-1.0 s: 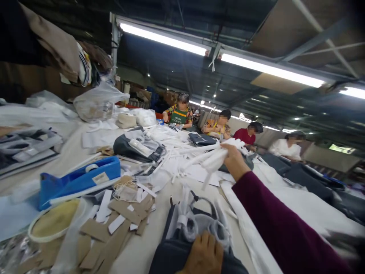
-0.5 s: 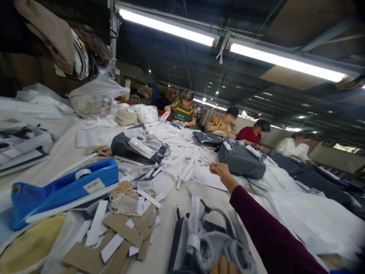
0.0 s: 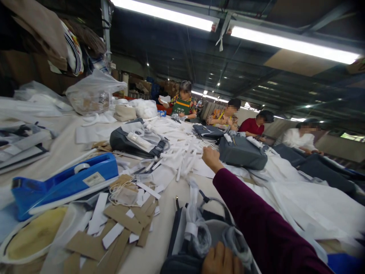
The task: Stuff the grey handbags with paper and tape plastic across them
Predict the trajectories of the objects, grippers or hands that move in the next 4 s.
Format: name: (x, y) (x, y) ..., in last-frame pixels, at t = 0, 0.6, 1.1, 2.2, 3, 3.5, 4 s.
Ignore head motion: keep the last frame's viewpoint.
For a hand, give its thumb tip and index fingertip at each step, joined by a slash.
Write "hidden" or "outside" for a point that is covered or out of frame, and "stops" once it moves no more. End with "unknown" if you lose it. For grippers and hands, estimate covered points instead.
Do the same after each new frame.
grey handbag with wrapped handles: (205, 260) outside outside outside outside outside outside
left hand: (236, 256)/(234, 269) outside outside outside/(240, 273) outside/(238, 267) (226, 262)/(237, 265) (233, 219)/(227, 216)
right hand: (206, 157)/(204, 154) outside outside outside outside outside outside

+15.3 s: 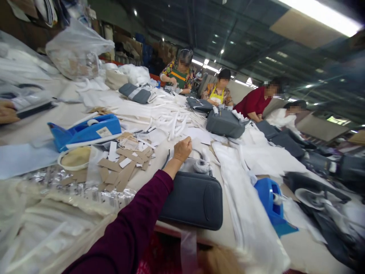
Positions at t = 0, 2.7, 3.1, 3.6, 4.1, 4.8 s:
translucent plastic strip: (189, 251) (186, 186) (186, 187) (186, 192) (186, 195) (186, 197)
left hand: (190, 143)/(191, 145) (186, 161)/(190, 163) (189, 158)/(196, 161) (182, 201)/(192, 194) stops
right hand: (195, 259)/(197, 265) (189, 198)/(180, 201) (178, 223)/(181, 213) (183, 249)/(185, 225) (191, 250)/(194, 243) (171, 268)/(177, 257)

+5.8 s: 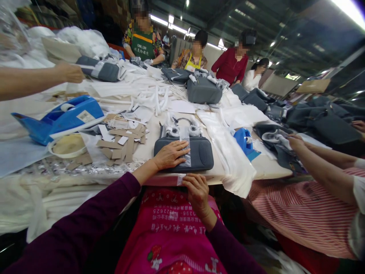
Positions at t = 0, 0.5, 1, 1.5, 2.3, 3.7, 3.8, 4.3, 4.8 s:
translucent plastic strip: (184, 152) (185, 148) (185, 146) (185, 145) (186, 148) (189, 148) (189, 146) (187, 149) (187, 142)
left hand: (185, 160)/(191, 151) (185, 160)/(191, 151) (180, 165)/(191, 153) (181, 165)/(189, 149) (182, 174)/(191, 168) (181, 175)/(194, 166) (181, 175)/(195, 166) (182, 176)/(193, 166) (182, 176)/(190, 167)
right hand: (187, 183)/(181, 183) (189, 165)/(185, 168) (189, 159)/(185, 162) (188, 158)/(186, 157) (186, 158)/(188, 156) (263, 148)/(263, 147) (263, 155)/(262, 156) (265, 162)/(265, 163) (186, 159)/(189, 162)

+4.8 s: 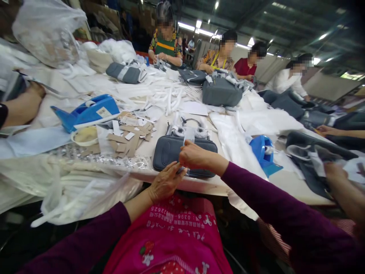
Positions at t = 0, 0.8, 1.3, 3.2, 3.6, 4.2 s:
left hand: (178, 179)/(187, 171) (179, 180)/(188, 172) (179, 179)/(189, 172) (179, 180)/(190, 170) (172, 173)/(183, 167) (183, 132)/(185, 130)
right hand: (184, 162)/(187, 166) (180, 160)/(181, 160) (181, 154)/(179, 153) (221, 225)/(219, 223) unknown

